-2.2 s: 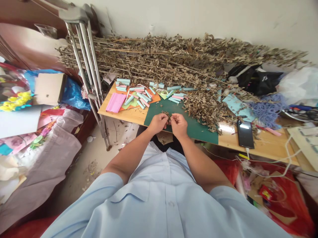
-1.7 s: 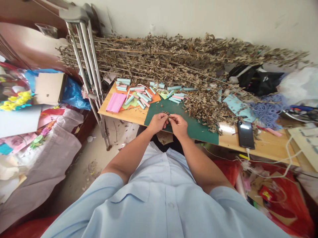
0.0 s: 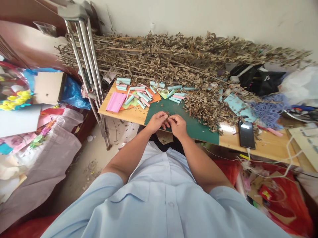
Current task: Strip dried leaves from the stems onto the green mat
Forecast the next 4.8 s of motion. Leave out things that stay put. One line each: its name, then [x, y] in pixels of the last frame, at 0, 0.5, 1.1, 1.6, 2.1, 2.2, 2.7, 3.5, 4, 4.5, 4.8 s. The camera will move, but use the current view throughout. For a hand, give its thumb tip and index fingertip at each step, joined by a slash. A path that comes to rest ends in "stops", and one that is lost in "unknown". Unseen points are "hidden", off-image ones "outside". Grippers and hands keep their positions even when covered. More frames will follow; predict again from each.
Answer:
right hand: [170, 119]/[168, 120] [171, 118]/[169, 119] [170, 119]/[168, 119] [170, 118]/[170, 119] [169, 120]/[168, 117] [170, 119]/[168, 118] [171, 118]/[170, 118] [171, 119]/[171, 118] [171, 119]/[172, 118] [172, 117]/[175, 115] [172, 117]/[175, 115]

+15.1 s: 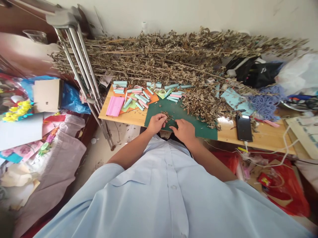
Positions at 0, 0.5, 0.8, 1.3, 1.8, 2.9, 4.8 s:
right hand: [171, 126]/[174, 123] [176, 121]/[171, 119] [173, 124]/[169, 123] [173, 123]/[171, 121] [170, 122]/[169, 118] [177, 120]/[175, 119] [181, 180]/[183, 175]

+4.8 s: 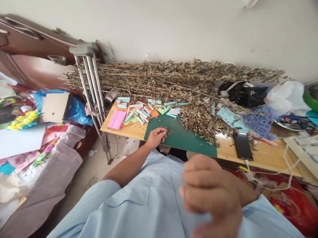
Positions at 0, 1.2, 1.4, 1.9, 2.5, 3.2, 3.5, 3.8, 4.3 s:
right hand: [179, 198]/[180, 193] [168, 133]/[167, 133] [169, 133]/[168, 130] [169, 133]/[167, 133] [169, 134]/[167, 133] [169, 133]/[170, 132] [169, 134]/[171, 132] [171, 131]/[172, 130] [169, 133]/[170, 132]

